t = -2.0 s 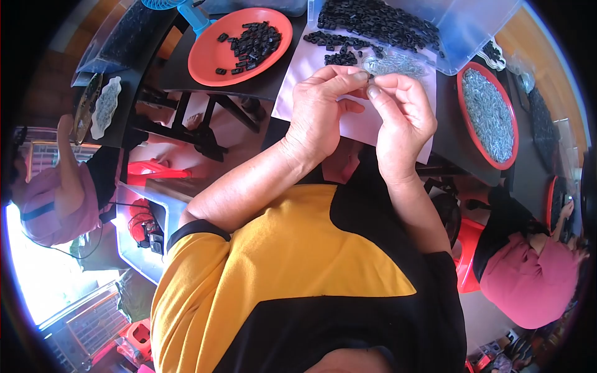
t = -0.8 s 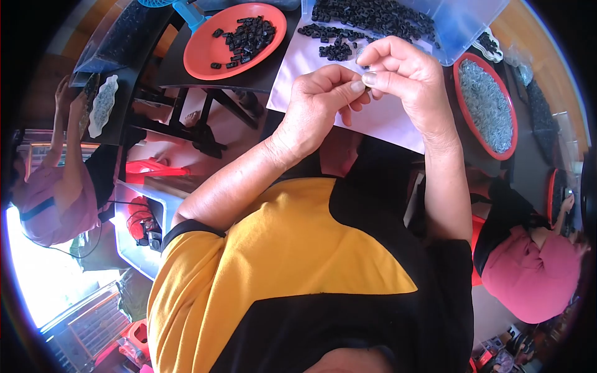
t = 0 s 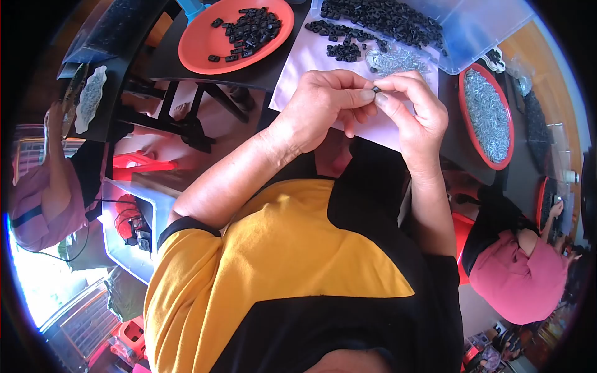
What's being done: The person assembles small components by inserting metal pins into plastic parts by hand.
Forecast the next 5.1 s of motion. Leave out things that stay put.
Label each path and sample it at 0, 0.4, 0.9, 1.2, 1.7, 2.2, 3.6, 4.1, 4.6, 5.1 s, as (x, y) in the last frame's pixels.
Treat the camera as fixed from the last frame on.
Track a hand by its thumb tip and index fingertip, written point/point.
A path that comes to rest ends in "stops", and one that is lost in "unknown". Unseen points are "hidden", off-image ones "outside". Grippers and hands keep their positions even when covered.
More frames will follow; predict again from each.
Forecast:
small black plastic part: (376, 90) (359, 82) (335, 39) (340, 42) (355, 66) (357, 67) (360, 82) (360, 77) hidden hidden
thin metal pin: hidden hidden (336, 67) (322, 92) (377, 57) (359, 62) hidden hidden hidden hidden
left hand: (368, 90)/(375, 95) (353, 82)/(358, 85) (324, 41)/(337, 42) (330, 47)/(341, 50) (347, 68)/(352, 71) (347, 68)/(354, 72) (357, 77)/(358, 79) (356, 80)/(357, 82) (349, 85)/(356, 84) (339, 83)/(348, 79)
right hand: (379, 95)/(381, 86) (386, 66)/(378, 63) (348, 76)/(350, 71) (329, 98)/(324, 90) (382, 63)/(380, 53) (368, 64)/(361, 63) (362, 78)/(357, 76) (359, 77)/(362, 73) (350, 87)/(350, 82) (338, 93)/(341, 76)

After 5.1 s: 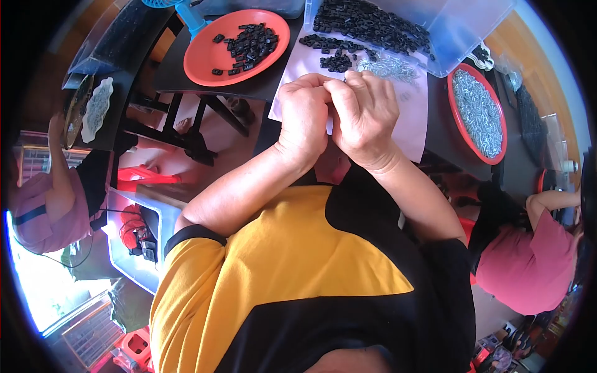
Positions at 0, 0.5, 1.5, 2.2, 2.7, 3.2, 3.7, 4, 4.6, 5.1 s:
thin metal pin: hidden hidden hidden (386, 75) (372, 74) (376, 70) (376, 71) hidden hidden hidden
left hand: (332, 90)/(341, 86) (341, 93)/(348, 89) (295, 49)/(294, 40) (381, 84)/(380, 80) (368, 82)/(367, 82) (365, 74)/(364, 77) (339, 75)/(340, 70) (319, 84)/(323, 70) (322, 79)/(326, 65) (338, 51)/(335, 28)
right hand: (332, 99)/(333, 83) (342, 99)/(347, 87) (399, 93)/(394, 89) (393, 83)/(392, 73) (377, 76)/(376, 66) (384, 81)/(383, 66) (382, 85)/(382, 71) (383, 89)/(377, 81) (381, 82)/(372, 73) (380, 82)/(372, 74)

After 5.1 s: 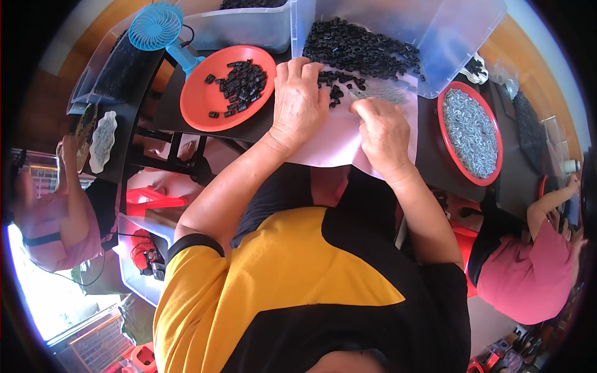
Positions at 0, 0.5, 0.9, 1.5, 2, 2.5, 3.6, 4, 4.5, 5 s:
left hand: (323, 89)/(319, 66) (331, 80)/(321, 57) (329, 122)/(333, 101) (281, 100)/(285, 84) (233, 136)/(235, 125) (265, 61)/(262, 55) unknown
right hand: (365, 119)/(357, 112) (367, 109)/(359, 102) (375, 121)/(365, 113) (366, 111)/(361, 103) (366, 114)/(361, 105) (384, 107)/(381, 96) unknown

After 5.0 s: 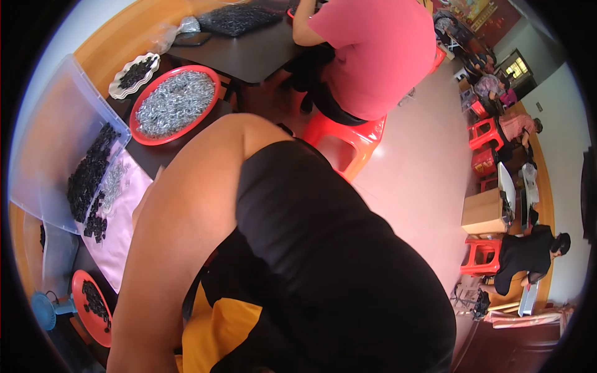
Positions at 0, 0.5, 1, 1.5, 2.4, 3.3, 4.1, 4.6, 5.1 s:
left hand: (130, 161)/(149, 160) (120, 181)/(138, 179) (142, 196)/(165, 192) (102, 136)/(182, 103) (135, 147)/(208, 135) (190, 232)/(145, 153) (414, 123)/(394, 104) (105, 332)/(122, 340) (123, 372)/(128, 372)
right hand: outside outside outside (116, 364)/(107, 360) outside (128, 283)/(119, 273) (136, 359)/(124, 352) (158, 358)/(145, 350) (161, 372)/(149, 366)

